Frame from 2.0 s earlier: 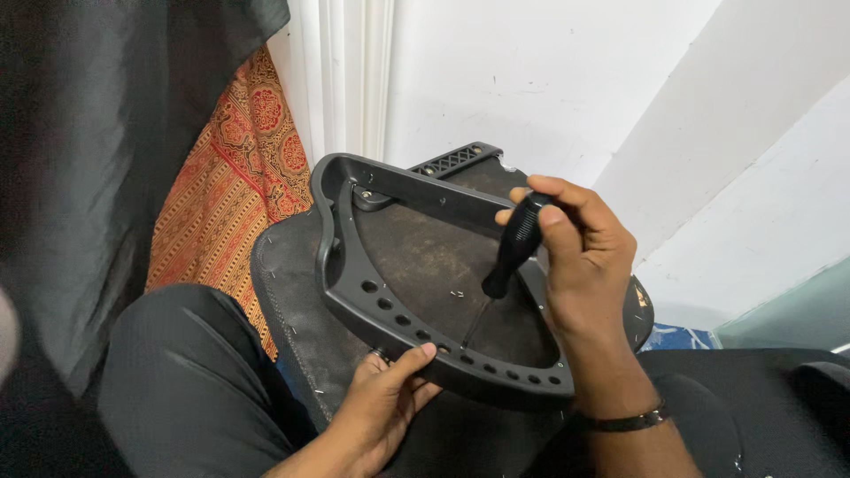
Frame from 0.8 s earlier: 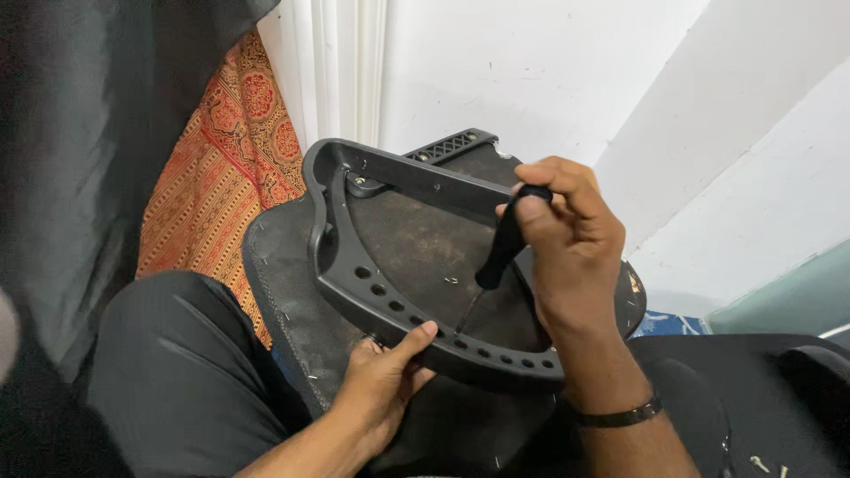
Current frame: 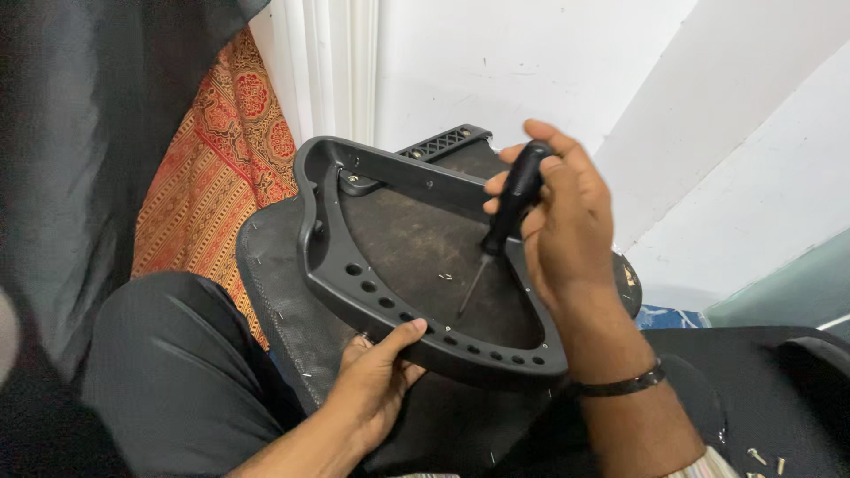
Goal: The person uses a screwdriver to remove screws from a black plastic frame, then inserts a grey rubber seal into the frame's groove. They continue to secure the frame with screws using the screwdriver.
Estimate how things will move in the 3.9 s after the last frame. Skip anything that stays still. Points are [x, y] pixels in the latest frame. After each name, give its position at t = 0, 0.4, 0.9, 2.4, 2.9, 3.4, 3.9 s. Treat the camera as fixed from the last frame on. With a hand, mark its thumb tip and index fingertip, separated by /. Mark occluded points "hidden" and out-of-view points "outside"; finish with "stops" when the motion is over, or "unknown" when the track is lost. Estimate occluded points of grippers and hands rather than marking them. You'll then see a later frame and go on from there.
black-handled screwdriver: [502, 228] [482, 299] [464, 307] [508, 249] [508, 251] [496, 251] [493, 246]
right hand: [553, 155]/[526, 127] [459, 327]/[470, 324] [456, 325]/[462, 323] [513, 222]/[556, 164] [513, 222]/[557, 165] [508, 224]/[528, 151] [526, 207]/[524, 156]

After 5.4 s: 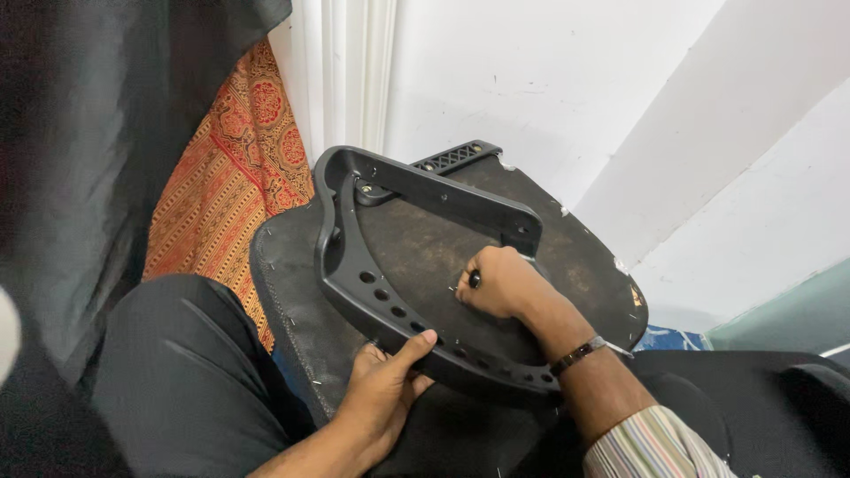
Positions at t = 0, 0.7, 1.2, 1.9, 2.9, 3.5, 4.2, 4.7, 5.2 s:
black-handled screwdriver: [475, 279] [491, 355] [528, 291] [540, 279] [516, 276] [523, 286] stops
black plastic armrest frame: [389, 303] [388, 266] [395, 263] [391, 267] stops
left hand: [427, 333]/[417, 343] [390, 283]/[391, 286] [430, 337]/[419, 322] [447, 355]/[407, 321] [448, 357]/[400, 323] [445, 358]/[402, 322] stops
right hand: [462, 288]/[467, 288] [470, 401]/[491, 374] [514, 267]/[525, 207] [550, 244]/[592, 193] [513, 253]/[548, 191] [567, 225]/[554, 204] [565, 219]/[556, 199] [602, 215]/[559, 196] [602, 220]/[564, 197]

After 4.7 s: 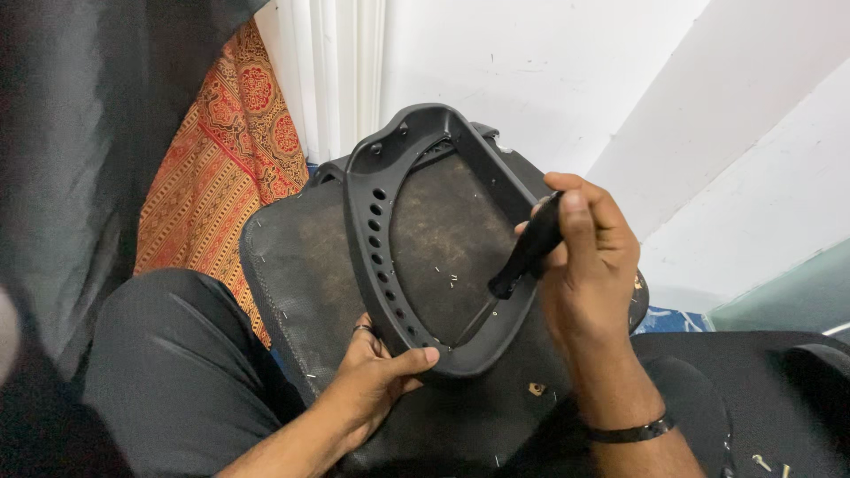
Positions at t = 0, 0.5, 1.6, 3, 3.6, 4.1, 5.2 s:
black-handled screwdriver: [514, 270] [513, 269] [550, 244] [466, 321] [503, 286] [482, 327] [493, 258]
black plastic armrest frame: [377, 256] [375, 256] [375, 256] [373, 255] [370, 251] [372, 220] [370, 213]
small silver screw: [452, 348] [452, 348] [452, 348] [448, 347] [461, 297] stops
left hand: [432, 346]/[392, 312] [430, 349]/[391, 311] [430, 350]/[398, 308] [427, 346]/[396, 312] [420, 344]/[390, 309] [340, 259]/[362, 277] [414, 326]/[420, 338]
right hand: [596, 197]/[550, 178] [595, 201]/[556, 179] [633, 171]/[617, 148] [462, 335]/[474, 338] [496, 304]/[489, 293] [446, 364]/[454, 316] [511, 217]/[545, 173]

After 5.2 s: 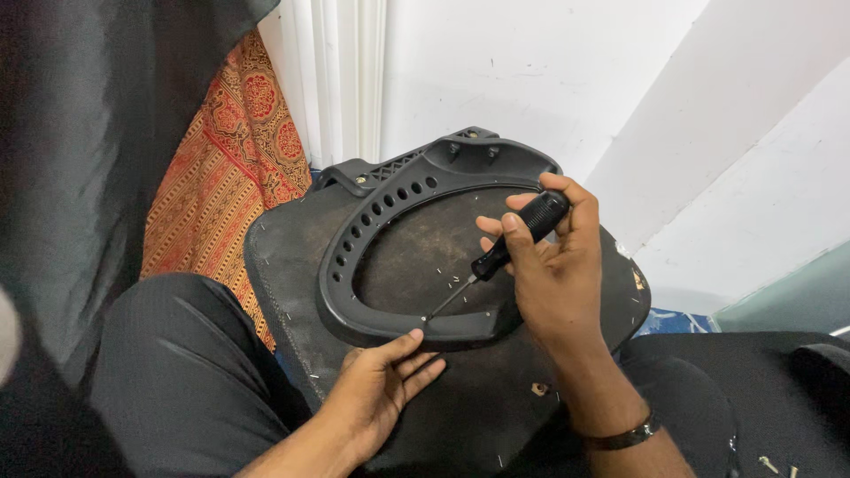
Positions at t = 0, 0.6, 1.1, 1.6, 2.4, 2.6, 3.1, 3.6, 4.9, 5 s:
black-handled screwdriver: [494, 259] [489, 256] [466, 251] [484, 246] [478, 247] [479, 249] [480, 249] [476, 246] [554, 238] [558, 239]
small silver screw: [424, 319] [424, 319] [424, 319] [424, 319] [424, 319] [424, 319] [424, 319] [424, 319] [461, 277] [462, 275]
left hand: [417, 327]/[424, 338] [417, 327]/[414, 338] [409, 327]/[410, 336] [412, 329]/[410, 340] [415, 336]/[408, 343] [412, 335]/[411, 340] [415, 333]/[413, 342] [413, 333]/[418, 346] [455, 287]/[452, 276] [454, 282]/[452, 276]
right hand: [511, 219]/[543, 175] [492, 213]/[536, 182] [481, 233]/[508, 158] [538, 206]/[533, 181] [547, 183]/[529, 171] [545, 178]/[521, 161] [541, 178]/[519, 158] [538, 180]/[520, 161] [690, 162]/[616, 205] [701, 167]/[626, 207]

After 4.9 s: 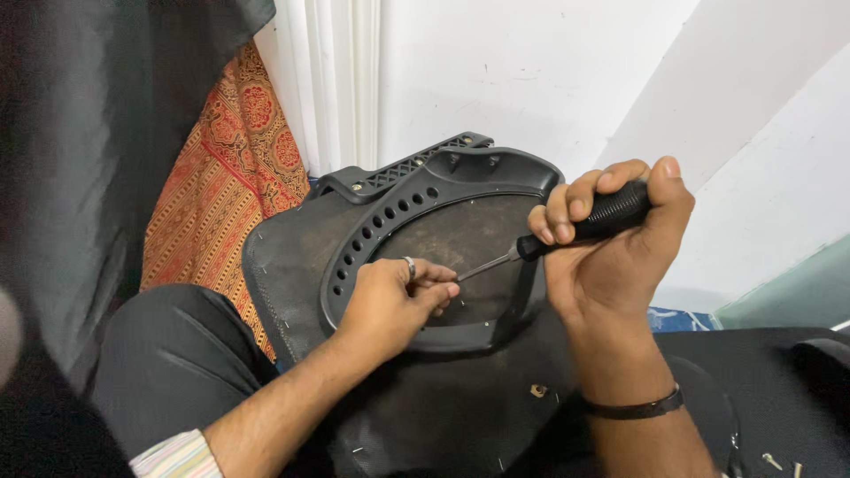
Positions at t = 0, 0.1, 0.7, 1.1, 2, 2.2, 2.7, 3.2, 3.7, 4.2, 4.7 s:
black-handled screwdriver: [545, 240] [549, 241] [599, 232] [539, 303] [593, 238] [559, 252] [537, 287] [537, 287] [529, 286] [506, 274] [503, 272]
small silver screw: [456, 280] [456, 278] [436, 276] stops
left hand: [450, 290]/[447, 279] [449, 286]/[447, 280] [465, 340]/[460, 340] [482, 371]/[482, 386] [436, 341]/[451, 344] [428, 339]/[446, 354] [419, 337]/[442, 361] [419, 339]/[449, 356] [420, 337]/[449, 363] [417, 337]/[444, 357] [416, 338]/[446, 364]
right hand: [676, 163]/[605, 207] [686, 167]/[615, 208] [560, 233]/[562, 232] [538, 321]/[517, 297] [624, 182]/[643, 124] [577, 197]/[614, 148] [560, 250]/[595, 219] [556, 256]/[597, 221] [544, 255]/[580, 216] [523, 262]/[539, 192] [540, 228]/[543, 195]

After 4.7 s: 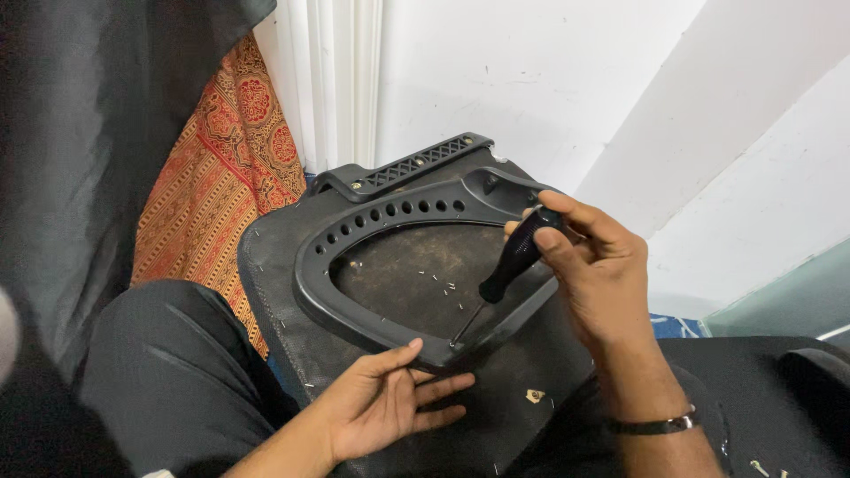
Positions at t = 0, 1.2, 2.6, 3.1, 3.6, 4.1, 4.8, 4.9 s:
black-handled screwdriver: [503, 275] [514, 275] [516, 270] [560, 254] [579, 274] [546, 286] [593, 269] [609, 271]
small silver screw: [453, 344] [453, 344] [453, 344] [453, 344] [451, 339] [456, 316] [461, 290] [465, 291]
left hand: [414, 339]/[443, 365] [443, 352]/[451, 365] [441, 354]/[446, 362] [440, 353]/[444, 367] [439, 350]/[447, 366] [439, 355]/[450, 372] [436, 350]/[448, 346] [433, 342]/[431, 325]
right hand: [541, 233]/[544, 200] [577, 217]/[558, 201] [604, 202]/[564, 176] [550, 174]/[546, 173] [459, 333]/[473, 308] [461, 334]/[465, 323] [467, 282]/[463, 283] [479, 274]/[481, 272]

